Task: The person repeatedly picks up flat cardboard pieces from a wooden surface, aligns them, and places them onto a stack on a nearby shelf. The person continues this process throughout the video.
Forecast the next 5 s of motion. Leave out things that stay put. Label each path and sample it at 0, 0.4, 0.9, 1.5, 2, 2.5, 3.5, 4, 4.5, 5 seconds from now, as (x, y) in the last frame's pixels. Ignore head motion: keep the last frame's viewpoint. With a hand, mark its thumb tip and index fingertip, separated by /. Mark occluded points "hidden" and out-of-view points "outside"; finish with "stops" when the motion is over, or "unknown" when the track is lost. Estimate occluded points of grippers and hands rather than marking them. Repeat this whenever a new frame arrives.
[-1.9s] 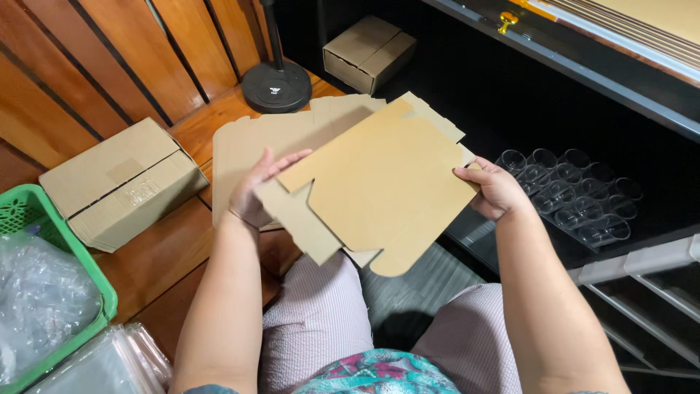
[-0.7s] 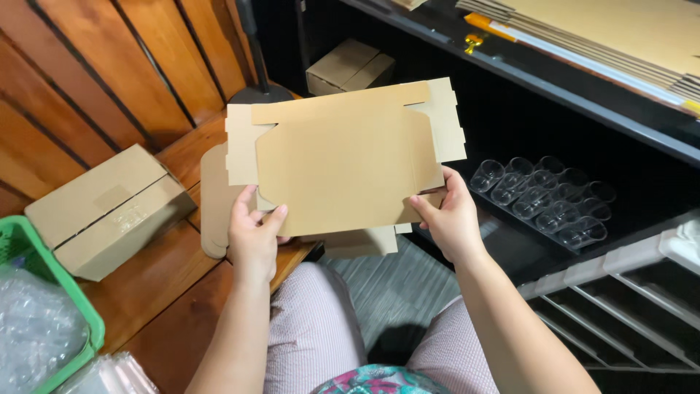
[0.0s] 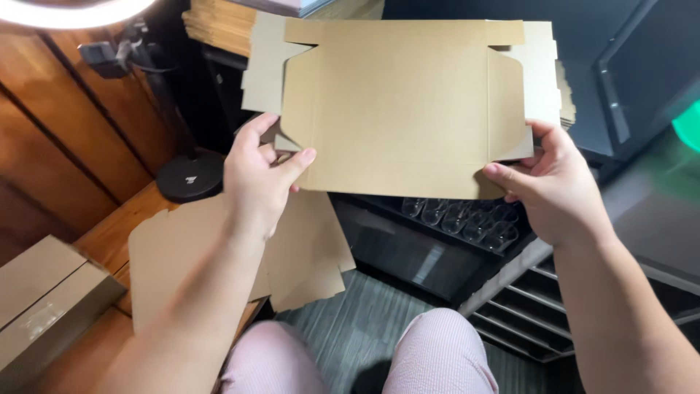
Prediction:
flat die-cut cardboard box blank: (402, 107) (469, 72) (476, 44) (465, 50) (457, 66) (457, 65) (458, 66) (453, 76) stops
left hand: (310, 152)/(274, 116) (377, 105)/(350, 63) (386, 62)/(377, 27) (386, 63)/(386, 40) (390, 69)/(377, 48) (386, 67)/(377, 54) (381, 70)/(385, 66) (351, 87)/(349, 79) (226, 276)/(217, 269) (244, 295)/(232, 283)
right hand: (488, 167)/(513, 123) (537, 120)/(564, 84) (526, 85)/(568, 55) (513, 86)/(537, 63) (516, 97)/(545, 72) (516, 100)/(556, 68) (515, 104)/(534, 92) (553, 74)/(561, 75) (396, 210)/(397, 200) (313, 263)/(310, 247)

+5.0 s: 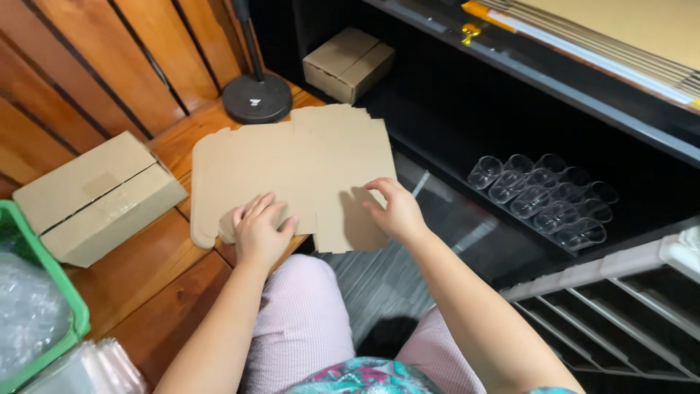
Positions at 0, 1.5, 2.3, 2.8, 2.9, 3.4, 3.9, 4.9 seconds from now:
flat die-cut cardboard box blank: (295, 177) (296, 174) (298, 171) (303, 170) (302, 168) (358, 147) (370, 159) (320, 132)
left hand: (295, 219)/(286, 205) (305, 227)/(295, 219) (223, 200)/(204, 196) (225, 184)/(214, 176) (229, 172)/(233, 165) (335, 184)/(342, 184) (332, 184)/(309, 177) (330, 152)/(316, 153)
right hand: (366, 205)/(366, 188) (311, 227)/(305, 204) (315, 222)/(305, 200) (310, 225)/(314, 204) (311, 221)/(316, 206) (334, 205)/(345, 198) (348, 203)/(364, 193) (362, 191)/(386, 184)

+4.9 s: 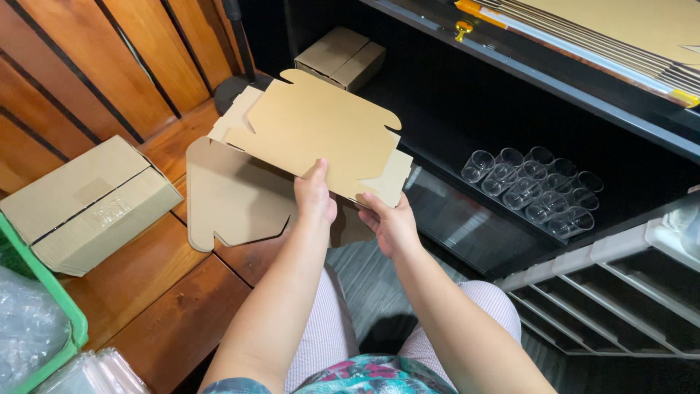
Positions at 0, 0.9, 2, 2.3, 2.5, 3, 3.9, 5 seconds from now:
flat die-cut cardboard box blank: (315, 134) (327, 150) (587, 7) outside outside outside outside (600, 11)
left hand: (326, 153)/(312, 155) (250, 165)/(246, 161) (425, 26)/(428, 23) outside outside outside outside (352, 118)/(332, 104)
right hand: (361, 191)/(383, 183) (388, 200)/(406, 186) outside outside outside outside outside (629, 125)/(647, 114)

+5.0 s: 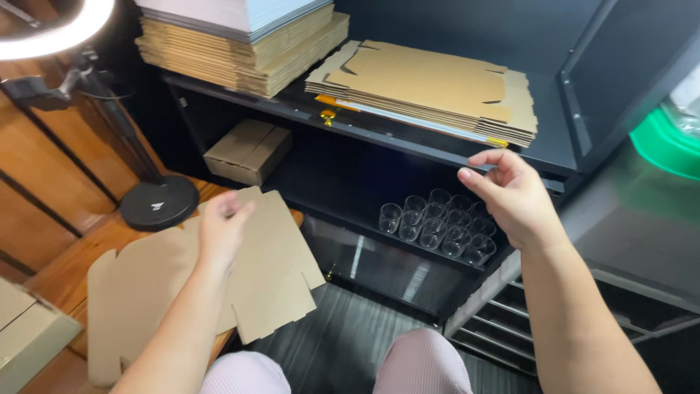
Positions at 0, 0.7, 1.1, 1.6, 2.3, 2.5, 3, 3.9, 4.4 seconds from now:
left hand: (253, 204)/(234, 195) (204, 334)/(181, 313) (215, 335)/(192, 311) (214, 332)/(198, 310) stops
right hand: (461, 172)/(474, 161) (306, 256)/(312, 246) (273, 354)/(246, 309) (289, 312)/(259, 297) (272, 343)/(259, 300) (277, 301)/(290, 270) (322, 282)/(331, 268) (324, 269)/(327, 262) (309, 271)/(312, 259)

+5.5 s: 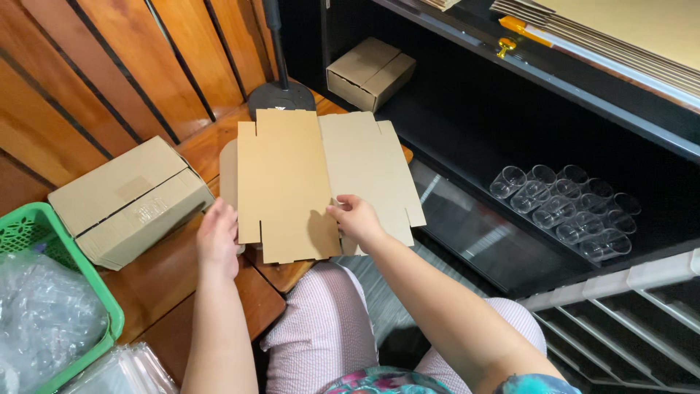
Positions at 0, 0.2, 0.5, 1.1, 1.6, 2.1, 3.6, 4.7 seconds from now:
flat die-cut cardboard box blank: (287, 184) (283, 186) (288, 187) (317, 190) (334, 133) (322, 133) (588, 13) outside
left hand: (227, 209)/(217, 200) (241, 222)/(234, 205) (249, 220)/(238, 213) (279, 199)/(258, 190) (297, 164)/(277, 159) (317, 165)/(303, 169) (434, 56)/(430, 33) outside
right hand: (326, 207)/(339, 199) (322, 206)/(332, 204) (326, 207)/(326, 195) (374, 205)/(368, 189) (378, 223)/(369, 208) (371, 193)/(378, 186) (696, 121)/outside outside

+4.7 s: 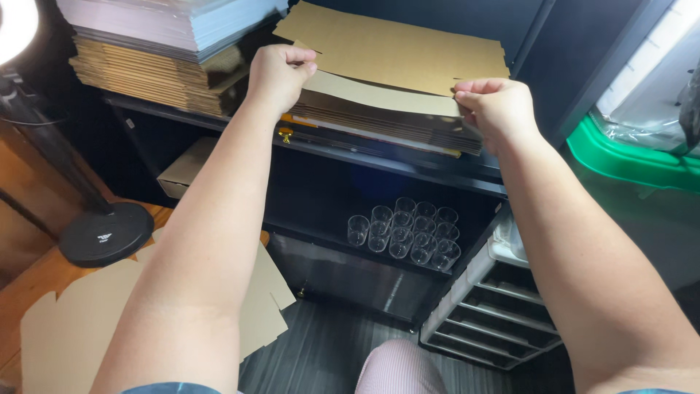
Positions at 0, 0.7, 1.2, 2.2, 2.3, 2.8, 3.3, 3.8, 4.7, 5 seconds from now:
flat die-cut cardboard box blank: (392, 60) (372, 86) (375, 90) (378, 90) (386, 103) stops
left hand: (314, 65)/(315, 55) (308, 89)/(315, 81) (303, 92)/(299, 80) (299, 91)/(302, 89) (295, 81)/(296, 83) (229, 227)/(221, 220) (157, 357)/(151, 352) (158, 352)/(152, 346) (155, 346)/(154, 338) (145, 349)/(144, 345)
right hand: (455, 94)/(456, 89) (436, 121)/(440, 105) (436, 123)/(448, 105) (438, 123)/(452, 110) (443, 107)/(460, 102) (404, 212)/(408, 204) (347, 311)/(347, 306) (351, 323)/(355, 317) (359, 344)/(366, 335) (342, 348)/(345, 336)

